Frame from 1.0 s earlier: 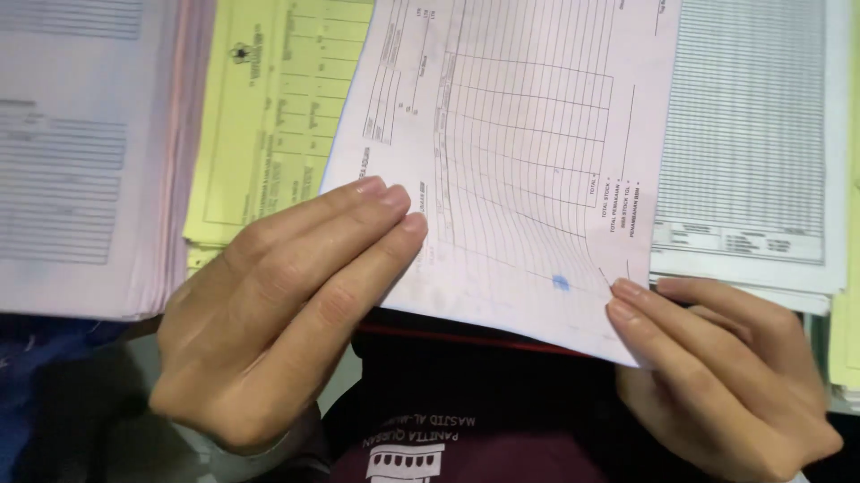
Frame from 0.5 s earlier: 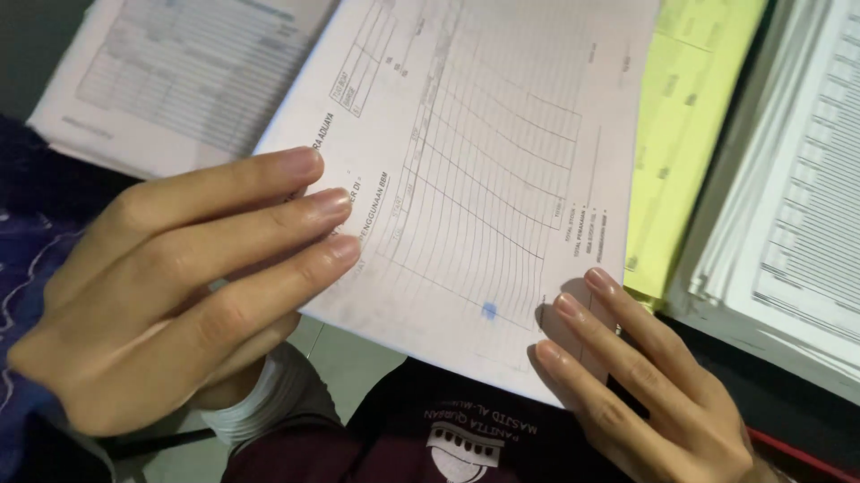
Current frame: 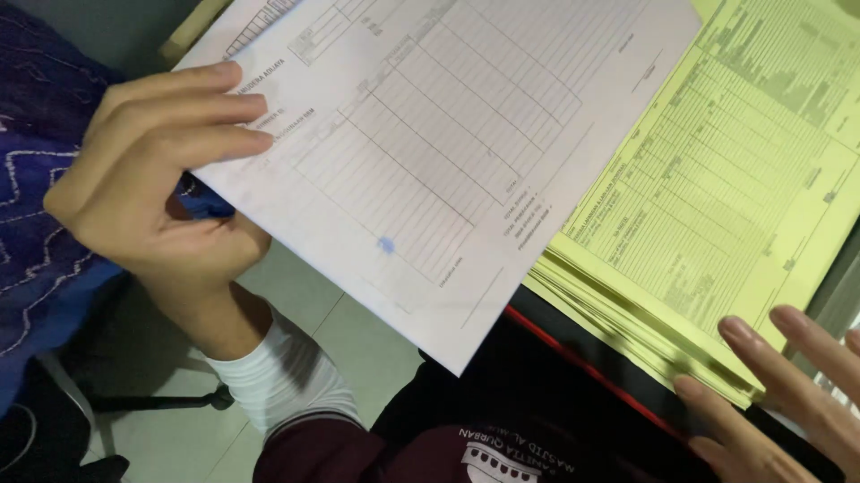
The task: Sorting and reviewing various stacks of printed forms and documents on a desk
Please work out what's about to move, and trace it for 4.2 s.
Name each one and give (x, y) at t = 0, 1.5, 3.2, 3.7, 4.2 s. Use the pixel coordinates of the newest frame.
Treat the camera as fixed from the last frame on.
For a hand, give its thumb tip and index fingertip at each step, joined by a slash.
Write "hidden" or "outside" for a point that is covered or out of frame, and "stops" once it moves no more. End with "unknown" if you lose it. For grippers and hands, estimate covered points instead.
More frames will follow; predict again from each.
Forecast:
pale pink printed form with blue ink spot: (464, 118) (455, 117) (451, 90) stops
left hand: (259, 129)/(267, 140) (262, 283)/(231, 146) (406, 373)/(409, 233) (423, 309)/(412, 228) (461, 293)/(417, 241)
right hand: (697, 446)/(678, 389) (518, 331)/(497, 203) (463, 151)/(427, 16) (419, 248)/(355, 134) (587, 111)/outside

